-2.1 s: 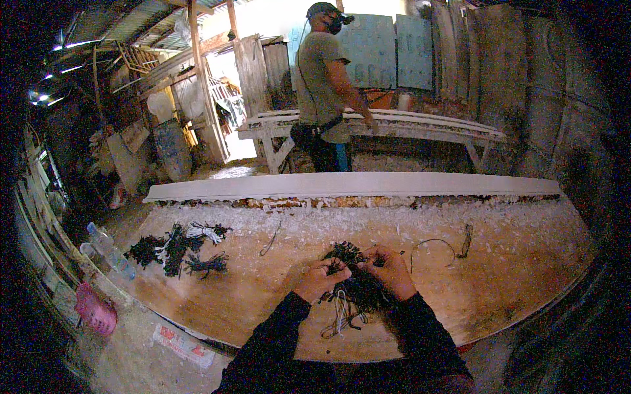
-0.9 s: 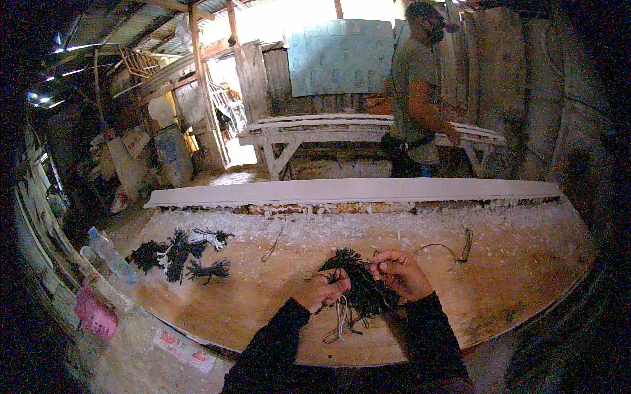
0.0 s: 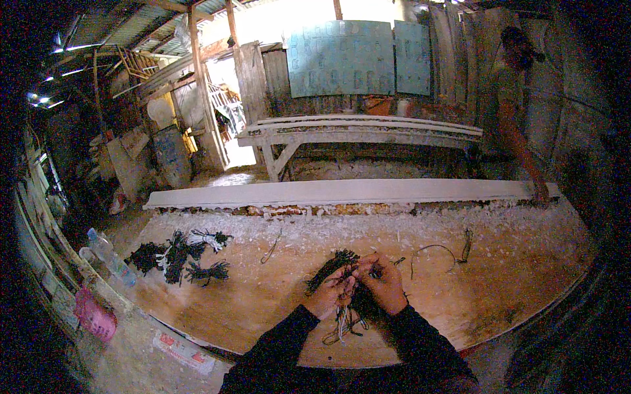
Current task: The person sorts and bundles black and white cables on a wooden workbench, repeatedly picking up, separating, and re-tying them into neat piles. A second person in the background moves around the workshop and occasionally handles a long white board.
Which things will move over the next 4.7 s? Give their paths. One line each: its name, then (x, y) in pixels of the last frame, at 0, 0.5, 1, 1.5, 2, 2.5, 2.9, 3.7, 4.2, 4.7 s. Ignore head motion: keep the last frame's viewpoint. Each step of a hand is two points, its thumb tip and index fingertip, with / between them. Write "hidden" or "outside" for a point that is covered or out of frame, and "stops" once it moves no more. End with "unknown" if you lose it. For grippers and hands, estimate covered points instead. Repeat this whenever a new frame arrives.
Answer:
small bunch of black and white cords: (345, 280) (345, 283) (337, 282) (332, 281) (316, 273) (335, 283) (342, 285) (343, 288) (340, 292) (344, 288)
left hand: (350, 276)/(353, 268) (350, 288)/(354, 268) (347, 280)/(355, 266) (340, 276)/(347, 269) (315, 267)/(315, 268) (336, 278)/(341, 279) (343, 284)/(347, 285) (345, 288)/(347, 287) (347, 294)/(359, 286) (343, 279)/(349, 285)
right hand: (357, 275)/(360, 268) (351, 281)/(354, 281) (348, 287)/(348, 280) (340, 299)/(340, 291) (336, 302)/(333, 293) (346, 291)/(350, 286) (348, 284)/(350, 274) (352, 283)/(351, 277) (341, 296)/(343, 286) (353, 277)/(356, 276)

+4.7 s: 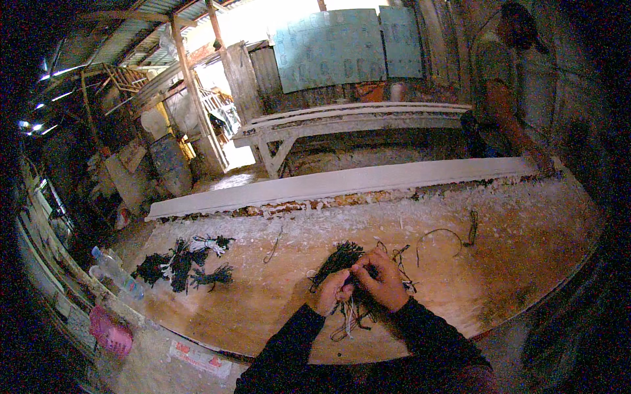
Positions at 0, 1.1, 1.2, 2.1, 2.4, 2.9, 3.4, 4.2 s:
small bunch of black and white cords: (348, 282) (313, 262) (316, 262) (354, 283) (353, 280) (311, 266) stops
large tangle of black cords: (361, 276) (361, 276) (361, 276) (361, 276) (361, 276) (361, 276) (344, 277) (345, 282)
left hand: (347, 272)/(353, 278) (305, 247)/(316, 256) (310, 246)/(320, 257) (358, 273)/(366, 273) (354, 270)/(361, 275) (302, 246)/(313, 255) (301, 245)/(312, 252) (304, 248)/(317, 256)
right hand: (356, 270)/(359, 269) (373, 289)/(371, 283) (370, 275)/(370, 271) (358, 280)/(357, 278) (359, 273)/(359, 268) (357, 273)/(351, 260) (365, 276)/(353, 266) (375, 255)/(380, 252)

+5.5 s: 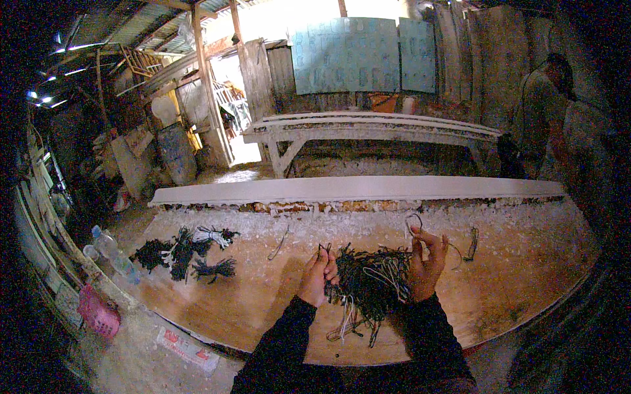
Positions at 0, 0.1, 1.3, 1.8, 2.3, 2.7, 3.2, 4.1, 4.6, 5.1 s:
small bunch of black and white cords: (326, 266) (326, 267) (329, 270) (302, 260) (320, 266) (342, 271) (334, 270) (319, 269) (339, 270) (352, 275)
white looped cord: (348, 316) (348, 316) (348, 316) (346, 325) (378, 256) (347, 265) (335, 270) (323, 273) (340, 270) (354, 273)
left hand: (322, 249)/(332, 258) (323, 249)/(333, 258) (322, 251)/(331, 259) (294, 244)/(304, 249) (313, 248)/(322, 254) (339, 256)/(354, 258) (331, 255)/(338, 258) (316, 249)/(322, 253) (331, 252)/(347, 259) (344, 262)/(360, 267)
right hand: (413, 243)/(416, 238) (408, 246)/(414, 242) (345, 298)/(350, 291) (354, 330)/(340, 327) (379, 261)/(378, 260) (360, 289)/(350, 277) (347, 297)/(342, 288) (384, 274)/(390, 268) (379, 259)/(382, 262) (357, 280)/(359, 282)

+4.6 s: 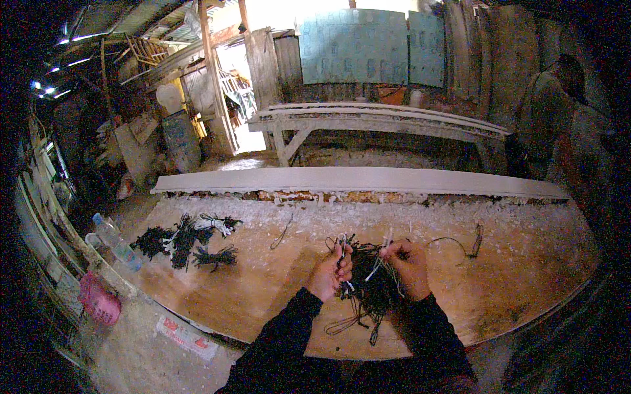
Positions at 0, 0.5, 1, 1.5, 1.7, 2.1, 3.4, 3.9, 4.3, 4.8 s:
small bunch of black and white cords: (343, 262) (356, 267) (355, 267) (308, 249) (311, 250) (311, 252) (318, 252) (313, 253) (339, 259) (353, 262)
white looped cord: (344, 262) (358, 265) (356, 265) (309, 247) (313, 250) (311, 248) (319, 250) (313, 249) (340, 260) hidden
left hand: (335, 243)/(351, 251) (348, 253)/(364, 260) (356, 259)/(363, 261) (298, 232)/(306, 235) (305, 234)/(313, 236) (304, 235)/(313, 236) (311, 236)/(320, 243) (306, 233)/(314, 240) (334, 244)/(345, 251) (357, 259)/(362, 259)
right hand: (384, 252)/(386, 255) (361, 272)/(362, 274) (362, 272)/(362, 269) (364, 310)/(356, 305) (363, 320)/(356, 316) (358, 306)/(357, 302) (370, 276)/(365, 269) (365, 293)/(356, 288) (364, 271)/(368, 267) (361, 277)/(363, 271)

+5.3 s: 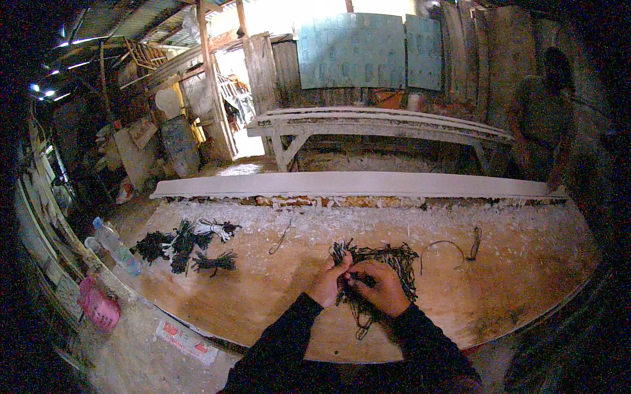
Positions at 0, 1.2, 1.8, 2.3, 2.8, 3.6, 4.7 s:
small bunch of black and white cords: (342, 266) (339, 259) (326, 253) (334, 263) (299, 257) (341, 264) (355, 269)
left hand: (346, 258)/(349, 260) (334, 241)/(339, 253) (316, 239)/(323, 251) (329, 243)/(337, 250) (291, 237)/(298, 243) (340, 249)/(347, 254) (355, 264)/(364, 268)
right hand: (355, 283)/(354, 271) (352, 290)/(348, 260) (355, 282)/(354, 267) (348, 286)/(352, 263) (362, 279)/(359, 267) (372, 279)/(366, 268) (360, 275)/(361, 277)

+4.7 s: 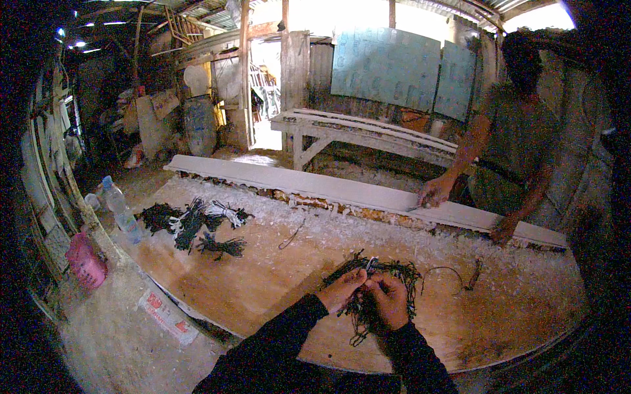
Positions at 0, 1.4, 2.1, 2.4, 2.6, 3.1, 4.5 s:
small bunch of black and white cords: (363, 278) (363, 277) (349, 274) (325, 261) (320, 259) (322, 260) (332, 265)
left hand: (363, 273)/(370, 279) (375, 291)/(375, 270) (357, 270)/(360, 262) (327, 253)/(331, 248) (321, 251)/(327, 245) (321, 252)/(328, 246) (336, 250)/(341, 251)
right hand: (367, 284)/(368, 287) (374, 275)/(379, 279) (374, 277)/(377, 277) (372, 291)/(369, 280) (369, 304)/(357, 294) (370, 287)/(372, 279) (394, 275)/(400, 265)

